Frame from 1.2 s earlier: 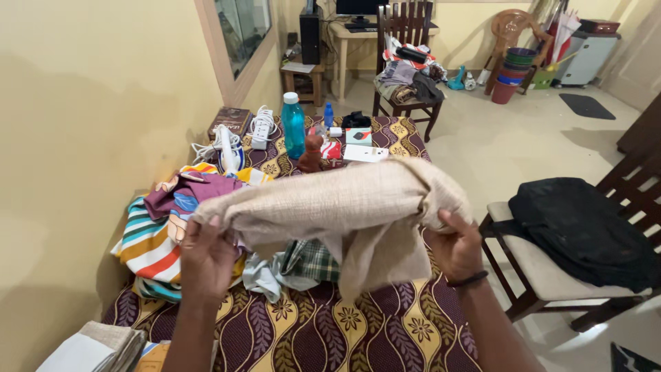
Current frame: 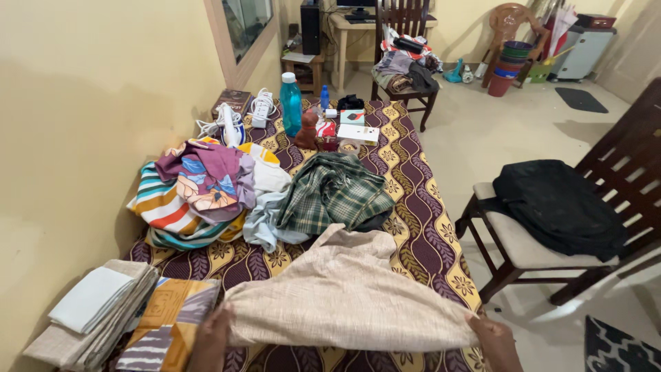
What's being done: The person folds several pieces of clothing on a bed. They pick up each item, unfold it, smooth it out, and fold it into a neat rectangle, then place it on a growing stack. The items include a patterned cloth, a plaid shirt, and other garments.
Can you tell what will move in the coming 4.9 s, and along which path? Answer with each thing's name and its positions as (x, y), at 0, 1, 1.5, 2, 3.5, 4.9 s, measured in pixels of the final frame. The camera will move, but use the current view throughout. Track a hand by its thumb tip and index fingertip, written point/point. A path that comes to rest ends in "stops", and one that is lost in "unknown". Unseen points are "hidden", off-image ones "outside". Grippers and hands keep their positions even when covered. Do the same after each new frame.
beige woven cloth: (349, 298) (335, 329) (333, 308) (332, 296) (331, 294) (345, 309)
left hand: (228, 304)/(239, 305) (259, 305)/(252, 297) (292, 275)/(288, 271) (304, 260)/(305, 259) (249, 278)/(233, 270) (251, 368)/outside
right hand: (466, 320)/(462, 320) (414, 305)/(417, 308) (394, 281)/(395, 261) (374, 272)/(371, 267) (415, 264)/(425, 254) (447, 343)/(465, 335)

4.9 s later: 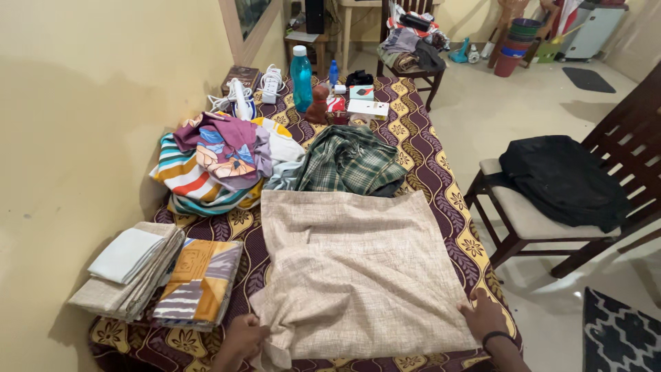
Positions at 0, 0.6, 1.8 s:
beige woven cloth: (359, 274) (354, 277) (343, 272)
left hand: (273, 326)/(265, 331) (248, 302)/(253, 314) (232, 272)/(226, 267)
right hand: (457, 304)/(473, 296) (449, 290)/(453, 286) (406, 266)/(411, 258)

